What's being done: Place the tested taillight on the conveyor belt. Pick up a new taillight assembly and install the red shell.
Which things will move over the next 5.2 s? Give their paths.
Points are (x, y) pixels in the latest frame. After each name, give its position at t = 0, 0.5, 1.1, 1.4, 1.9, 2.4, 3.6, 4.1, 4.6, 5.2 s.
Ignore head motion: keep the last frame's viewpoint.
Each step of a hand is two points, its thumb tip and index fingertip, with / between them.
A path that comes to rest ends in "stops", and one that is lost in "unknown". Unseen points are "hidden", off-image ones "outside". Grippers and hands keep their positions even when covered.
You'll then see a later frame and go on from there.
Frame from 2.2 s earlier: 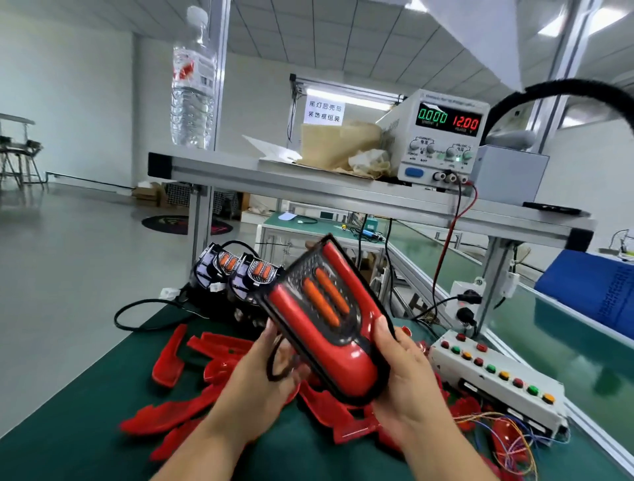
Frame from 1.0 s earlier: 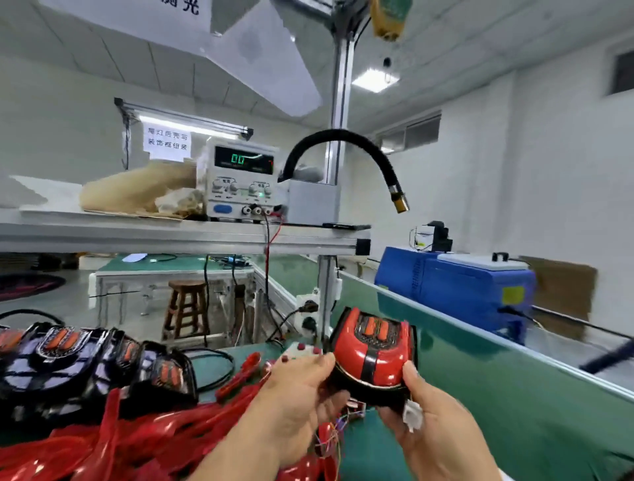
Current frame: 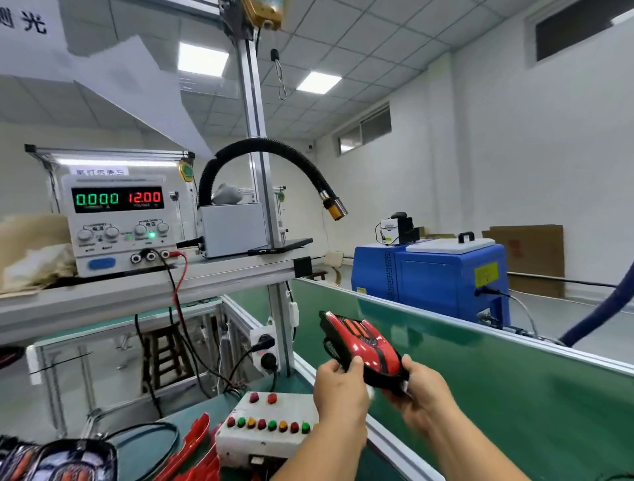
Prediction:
red and black taillight: (364, 349) (369, 325) (462, 366) outside outside outside hidden hidden hidden hidden
left hand: (355, 358)/(358, 364) (348, 363)/(358, 346) (425, 388)/(438, 387) outside unknown
right hand: (399, 357)/(384, 361) (397, 339)/(390, 325) (505, 386)/(501, 427) outside unknown

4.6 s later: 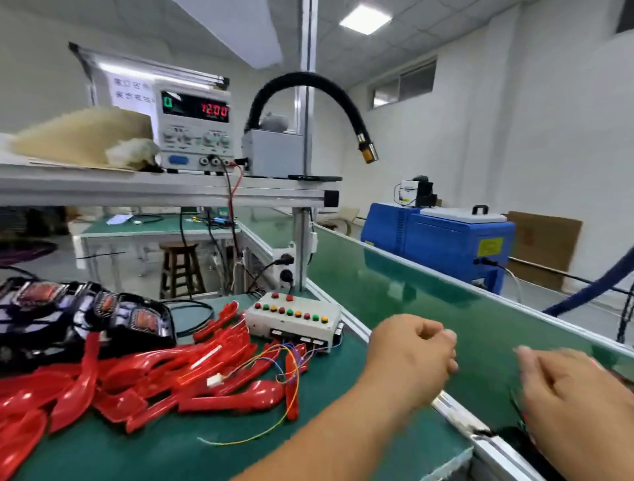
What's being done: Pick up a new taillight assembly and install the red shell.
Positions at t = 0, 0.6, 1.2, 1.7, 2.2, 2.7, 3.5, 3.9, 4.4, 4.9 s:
black taillight assembly with cable: (142, 325) (142, 325) (147, 320) (148, 308) (125, 307) (81, 320) outside (81, 370) (102, 386) (105, 385)
curved red shell piece: hidden hidden (149, 360) (149, 360) hidden hidden (137, 380) (192, 311) (132, 344) (138, 350)

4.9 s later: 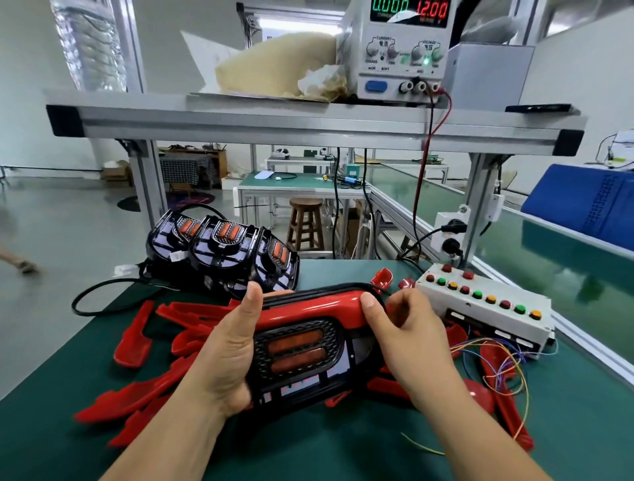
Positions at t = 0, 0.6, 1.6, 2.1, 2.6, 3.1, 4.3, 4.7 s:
black taillight assembly with cable: (312, 347) (319, 343) (316, 343) (319, 342) (312, 344) (325, 292) (288, 289) (294, 292)
curved red shell piece: (322, 308) (326, 303) (323, 302) (325, 301) (319, 304) (329, 253) (292, 255) (297, 259)
curved red shell piece: (398, 389) (398, 389) (398, 389) (398, 389) (398, 389) (398, 389) (427, 460) (439, 384)
left hand: (267, 282)/(307, 299) (281, 297)/(289, 288) (274, 292)/(286, 293) (280, 294)/(287, 294) (265, 291)/(287, 295) (274, 294)/(303, 292) (249, 289)/(257, 281) (255, 291)/(264, 283)
right hand: (361, 294)/(380, 305) (368, 291)/(346, 303) (363, 298)/(344, 310) (360, 312)/(347, 303) (361, 305)/(345, 311) (437, 271)/(412, 278) (415, 443)/(421, 435) (417, 373)/(390, 337)

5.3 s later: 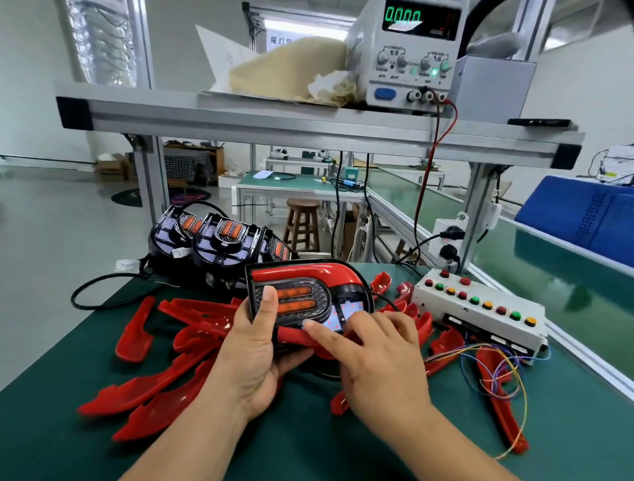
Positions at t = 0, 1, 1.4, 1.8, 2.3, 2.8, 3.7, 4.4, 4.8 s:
black taillight assembly with cable: (307, 303) (332, 304) (330, 303) (335, 300) (337, 301) (331, 301) (336, 304) (343, 304) (344, 303)
curved red shell piece: (312, 273) (342, 271) (341, 270) (346, 265) (346, 266) (342, 268) (344, 274) (351, 272) (351, 270)
curved red shell piece: (315, 340) (360, 325) (344, 337) (346, 335) (347, 331) (341, 328) (346, 327) (347, 335) (346, 334)
left hand: (276, 288)/(289, 284) (308, 314)/(296, 279) (316, 333)/(294, 279) (317, 346)/(300, 289) (305, 337)/(302, 292) (301, 330)/(297, 289) (324, 349)/(312, 326) (308, 329)/(289, 281) (302, 326)/(310, 302)
right hand: (350, 346)/(310, 318) (404, 302)/(398, 300) (370, 316)/(386, 312) (385, 308)/(363, 310) (407, 305)/(367, 310) (381, 322)/(359, 312) (382, 317)/(364, 322) (382, 318)/(365, 306) (381, 320)/(363, 312)

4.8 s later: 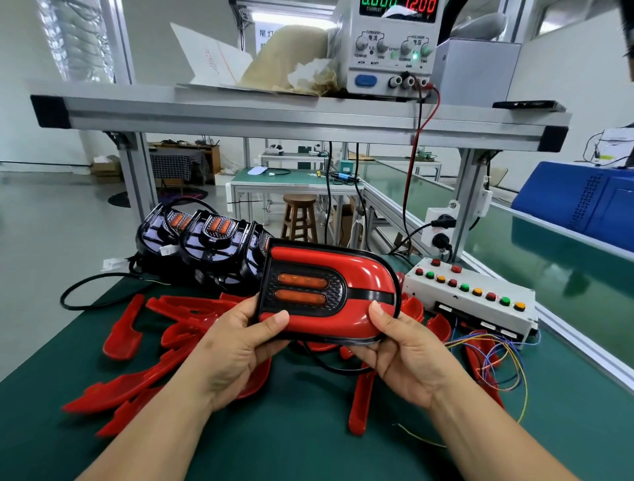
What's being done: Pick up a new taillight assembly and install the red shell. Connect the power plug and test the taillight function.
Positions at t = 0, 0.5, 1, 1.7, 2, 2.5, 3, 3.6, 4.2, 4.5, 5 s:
black taillight assembly with cable: (328, 294) (333, 291) (334, 287) (333, 285) (332, 288) (337, 281) (336, 280) (288, 281) (327, 387) (311, 410) (330, 387)
curved red shell piece: (335, 261) (340, 260) (341, 255) (341, 253) (340, 257) (345, 250) (344, 248) (294, 246) (353, 349) (336, 371) (340, 348)
curved red shell piece: (331, 324) (336, 321) (335, 318) (337, 315) (335, 317) (339, 311) (339, 310) (298, 303) (316, 423) (300, 452) (336, 418)
left hand: (287, 318)/(295, 294) (293, 313)/(303, 294) (297, 312)/(298, 281) (316, 322)/(286, 276) (278, 301)/(287, 280) (276, 291)/(296, 273) (263, 286)/(292, 277) (234, 278)/(255, 284) (278, 343)/(301, 348) (266, 375)/(277, 381) (270, 370)/(269, 374)
right hand: (365, 309)/(347, 302) (367, 303)/(355, 299) (361, 311)/(351, 293) (356, 308)/(351, 289) (378, 292)/(350, 295) (385, 288)/(356, 286) (391, 284)/(358, 284) (418, 302)/(430, 325) (399, 292)/(407, 312) (408, 284)/(413, 295) (432, 267)/(436, 275)

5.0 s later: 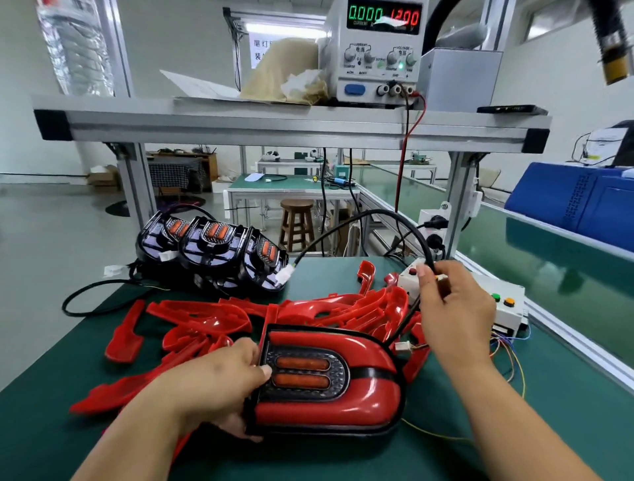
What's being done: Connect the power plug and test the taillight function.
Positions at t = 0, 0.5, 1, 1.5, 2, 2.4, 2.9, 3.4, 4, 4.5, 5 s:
black taillight assembly with cable: (325, 382) (330, 387) (330, 387) (330, 387) (330, 387) (330, 387) (330, 387) (329, 388) (301, 352) stops
curved red shell piece: (335, 345) (340, 351) (340, 351) (340, 351) (340, 351) (340, 351) (340, 351) (339, 350) (310, 317) stops
curved red shell piece: (332, 412) (336, 421) (336, 421) (336, 421) (336, 421) (336, 421) (336, 421) (336, 416) (315, 376) stops
white test plug with coloured wires: (403, 347) (403, 347) (406, 347) (418, 281) (415, 275) (401, 286) (401, 286) (393, 310) (399, 320) stops
left hand: (268, 368)/(266, 372) (287, 245)/(301, 272) (217, 132)/(235, 128) (366, 213)/(371, 234) (390, 265)/(398, 258) (385, 274)/(387, 278) (387, 276)/(396, 283) (280, 318)/(276, 338) (256, 304)/(266, 308) stops
right hand: (421, 265)/(426, 273) (406, 267)/(414, 261) (399, 341)/(414, 342) (420, 284)/(422, 291) (414, 277)/(419, 281) (403, 288)/(402, 290) (402, 286)/(407, 297) (398, 303)/(398, 311) (408, 285)/(401, 284) (398, 287)/(404, 282) (400, 291)/(403, 286)

